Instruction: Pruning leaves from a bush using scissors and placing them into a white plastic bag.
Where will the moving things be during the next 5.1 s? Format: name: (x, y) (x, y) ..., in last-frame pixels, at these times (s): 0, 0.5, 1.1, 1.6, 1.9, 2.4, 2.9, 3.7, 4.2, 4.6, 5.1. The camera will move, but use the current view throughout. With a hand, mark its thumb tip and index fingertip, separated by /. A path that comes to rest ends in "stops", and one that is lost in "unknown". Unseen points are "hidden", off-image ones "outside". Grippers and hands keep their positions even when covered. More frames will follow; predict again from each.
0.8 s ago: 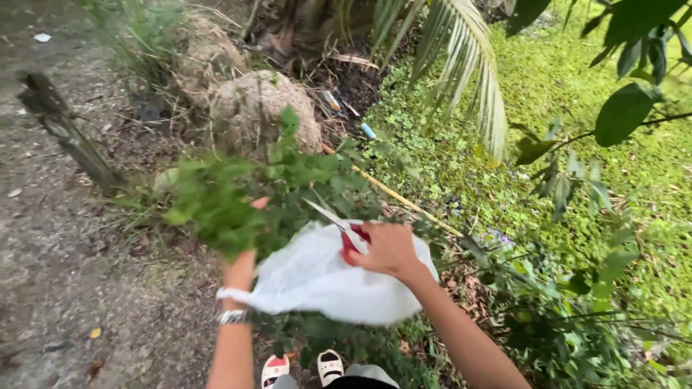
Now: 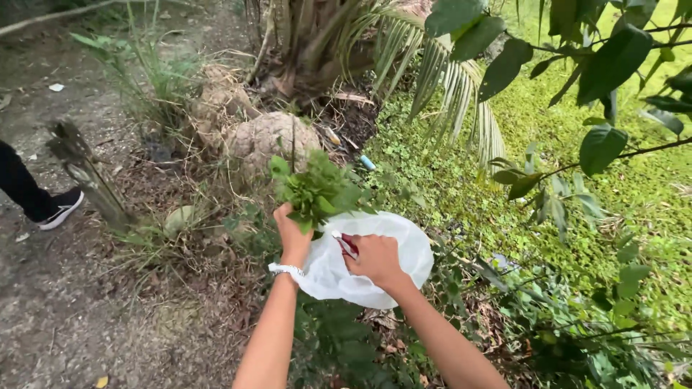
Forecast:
red-handled scissors: (346, 245) (364, 231) (333, 215) (366, 183) (361, 191) (336, 200) (331, 219) (329, 228) (365, 297) (377, 296) (341, 342)
white plastic bag: (351, 265) (336, 273) (312, 276) (311, 279) (316, 280) (352, 264) (358, 274) (344, 290) (279, 362) (275, 385) outside
bunch of green leaves: (316, 191) (235, 186) (176, 222) (162, 249) (172, 267) (261, 176) (240, 183) (224, 211) outside outside outside
left hand: (310, 217)/(289, 204) (268, 224)/(265, 210) (203, 230)/(217, 228) (200, 294)/(193, 254) (204, 294)/(204, 275) (291, 202)/(265, 185) (273, 202)/(271, 195) (254, 246)/(244, 238) (138, 371)/(150, 373) outside outside
right hand: (346, 254)/(353, 250) (367, 250)/(384, 246) (341, 234)/(359, 220) (387, 201)/(365, 220) (362, 210)/(371, 201) (339, 216)/(344, 202) (350, 232)/(339, 218) (344, 241)/(342, 231) (370, 315)/(376, 312) (377, 309)/(378, 313) (338, 352)/(336, 341)

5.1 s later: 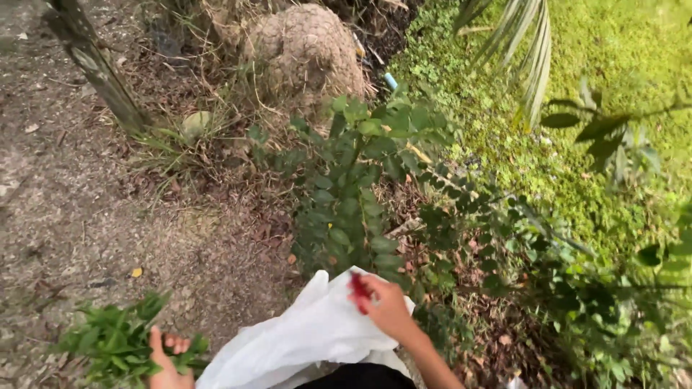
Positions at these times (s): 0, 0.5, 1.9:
red-handled scissors: (358, 287) (386, 274) (509, 306)
white plastic bag: (301, 337) (322, 313) (434, 282)
bunch of green leaves: (119, 337) (192, 257) (397, 208)
left hand: (150, 327)/(155, 332) (222, 270)/(231, 272) (382, 259)/(385, 255)
right hand: (354, 297)/(353, 286) (381, 294)/(381, 292) (473, 294)/(501, 298)

